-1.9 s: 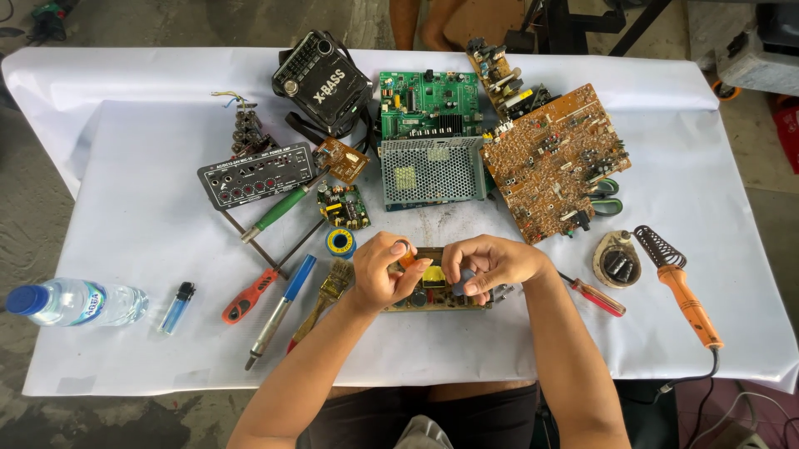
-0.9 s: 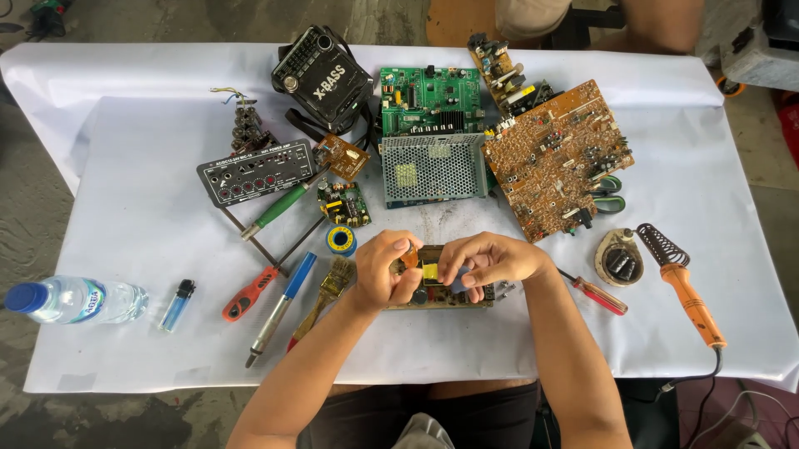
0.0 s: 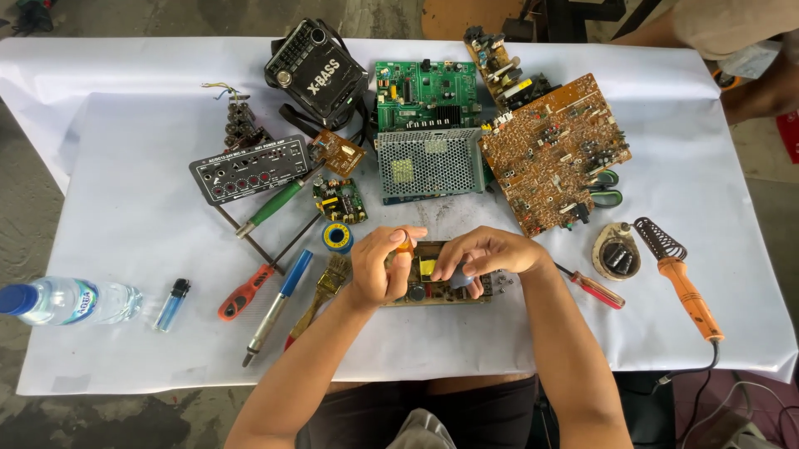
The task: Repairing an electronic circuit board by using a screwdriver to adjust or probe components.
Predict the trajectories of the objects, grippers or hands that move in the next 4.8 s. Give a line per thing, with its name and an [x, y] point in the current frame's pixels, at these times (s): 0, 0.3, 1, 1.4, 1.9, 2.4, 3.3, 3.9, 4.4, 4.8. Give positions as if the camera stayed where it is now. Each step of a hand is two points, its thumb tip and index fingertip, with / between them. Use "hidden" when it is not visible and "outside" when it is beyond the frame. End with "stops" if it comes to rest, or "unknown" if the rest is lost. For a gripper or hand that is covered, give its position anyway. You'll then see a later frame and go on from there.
orange-handled screwdriver: [404, 243] [403, 250] [404, 249] [404, 256] [406, 256] [407, 262] [411, 256] [413, 259] [409, 257] [411, 252]
left hand: [408, 254]/[408, 232] [421, 257]/[402, 234] [416, 261]/[407, 239] [423, 264]/[401, 241] [422, 263]/[411, 243] [425, 266]/[411, 251] [429, 263]/[413, 245] [426, 267]/[419, 243] [425, 259]/[414, 244] [427, 257]/[407, 239]
right hand: [464, 273]/[445, 279] [464, 286]/[447, 279] [463, 275]/[447, 282] [461, 281]/[447, 281] [461, 284]/[444, 276] [464, 290]/[454, 272] [465, 298]/[453, 283] [464, 289]/[451, 281] stops

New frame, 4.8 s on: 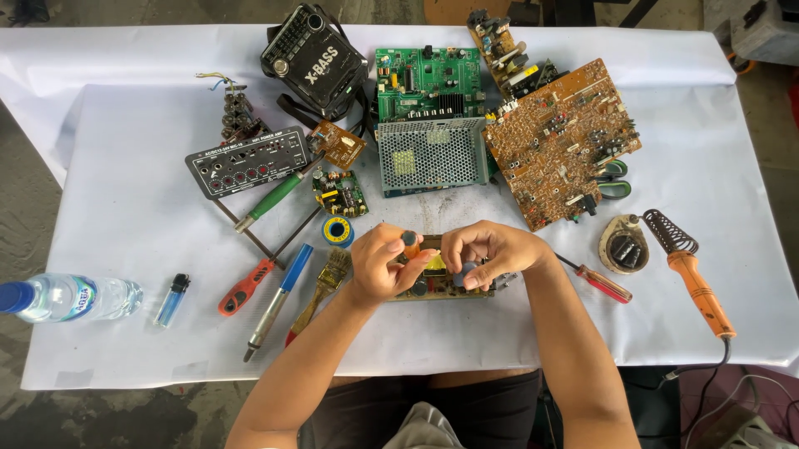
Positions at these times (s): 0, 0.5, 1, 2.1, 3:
blue-grey handled screwdriver: [464, 273] [463, 272] [461, 271] [458, 271] [481, 221]
left hand: [427, 252]/[407, 234] [420, 253]/[405, 234] [421, 251]/[403, 227] [425, 269]/[406, 236] [418, 248]/[409, 224]
right hand: [463, 286]/[455, 275] [462, 278]/[451, 278] [460, 276]/[445, 277] [460, 281]/[444, 271] [486, 206]/[469, 215]

